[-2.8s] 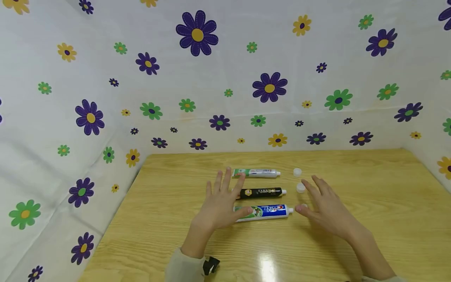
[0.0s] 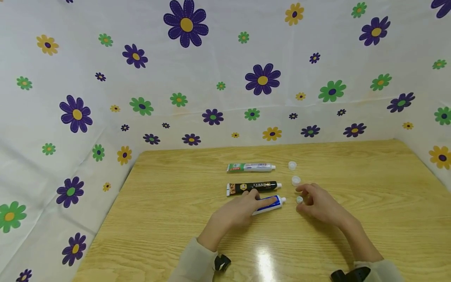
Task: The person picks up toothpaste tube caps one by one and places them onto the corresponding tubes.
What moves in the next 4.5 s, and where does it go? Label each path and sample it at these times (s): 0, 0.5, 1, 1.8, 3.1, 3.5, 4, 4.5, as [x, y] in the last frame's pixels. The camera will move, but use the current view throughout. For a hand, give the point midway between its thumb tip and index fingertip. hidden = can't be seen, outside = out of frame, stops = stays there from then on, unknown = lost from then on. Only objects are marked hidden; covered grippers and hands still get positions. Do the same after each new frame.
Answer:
blue and green toothpaste tube: [259, 208] [259, 209] [256, 202] [246, 185] [250, 179] [248, 178] [247, 178] [251, 181]
small white toothpaste cap: [300, 200] [300, 200] [300, 200] [299, 197] [291, 167] [287, 167] [283, 171] [286, 171]
left hand: [255, 202] [255, 202] [253, 196] [238, 183] [241, 178] [239, 178] [239, 178] [243, 181]
right hand: [284, 195] [284, 195] [284, 196] [284, 195] [275, 166] [273, 167] [269, 171] [271, 171]

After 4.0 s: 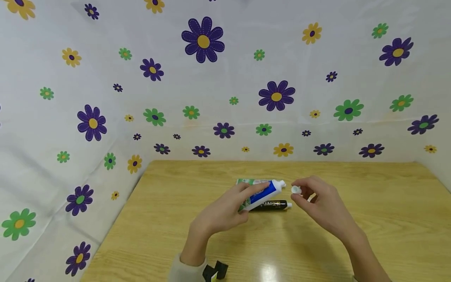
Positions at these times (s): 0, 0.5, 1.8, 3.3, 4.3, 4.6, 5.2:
blue and green toothpaste tube: [258, 195] [262, 199] [264, 203] [266, 204] [269, 202] [269, 200] [263, 201]
left hand: [249, 194] [254, 198] [256, 200] [258, 201] [260, 199] [261, 197] [256, 195]
right hand: [281, 189] [283, 188] [286, 191] [287, 192] [291, 188] [291, 186] [283, 188]

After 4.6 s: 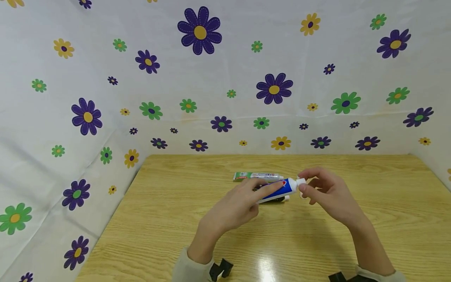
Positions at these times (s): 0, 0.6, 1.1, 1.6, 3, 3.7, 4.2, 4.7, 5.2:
blue and green toothpaste tube: [266, 193] [260, 194] [260, 194] [260, 195] [256, 197] [254, 204] stops
small white toothpaste cap: [301, 183] [293, 184] [292, 185] [292, 186] [289, 191] [287, 198] stops
left hand: [259, 190] [254, 188] [256, 189] [254, 189] [250, 191] [250, 197] stops
right hand: [289, 180] [281, 181] [280, 181] [281, 184] [275, 186] [273, 191] [274, 192] [277, 187] [276, 189]

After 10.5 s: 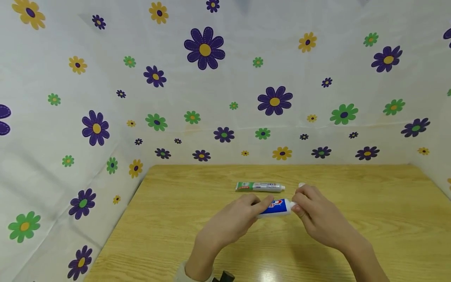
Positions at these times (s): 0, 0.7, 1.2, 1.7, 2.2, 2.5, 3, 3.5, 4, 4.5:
blue and green toothpaste tube: [262, 208] [261, 205] [261, 203] [260, 200] [263, 205] [269, 203] [268, 208] [266, 214] [266, 224] [264, 228]
small white toothpaste cap: [292, 205] [292, 204] [292, 203] [293, 200] [296, 203] [305, 200] [302, 207] [299, 214] [299, 223] [297, 228]
left hand: [258, 205] [258, 201] [256, 198] [249, 190] [253, 200] [247, 202] [246, 209] [244, 213] [244, 221] [243, 226]
right hand: [281, 203] [281, 201] [281, 198] [280, 188] [282, 190] [290, 189] [287, 201] [286, 208] [288, 217] [285, 222]

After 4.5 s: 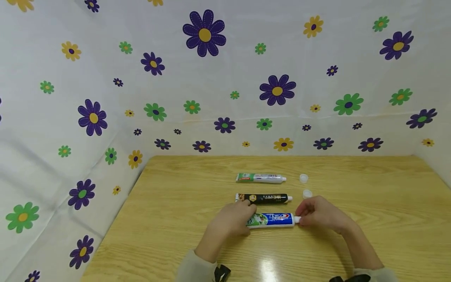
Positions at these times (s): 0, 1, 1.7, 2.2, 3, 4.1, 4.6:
left hand: [243, 218] [251, 211] [249, 195] [250, 197] [250, 198] [252, 197] [249, 190]
right hand: [285, 214] [295, 197] [298, 191] [295, 191] [292, 194] [291, 194] [291, 189]

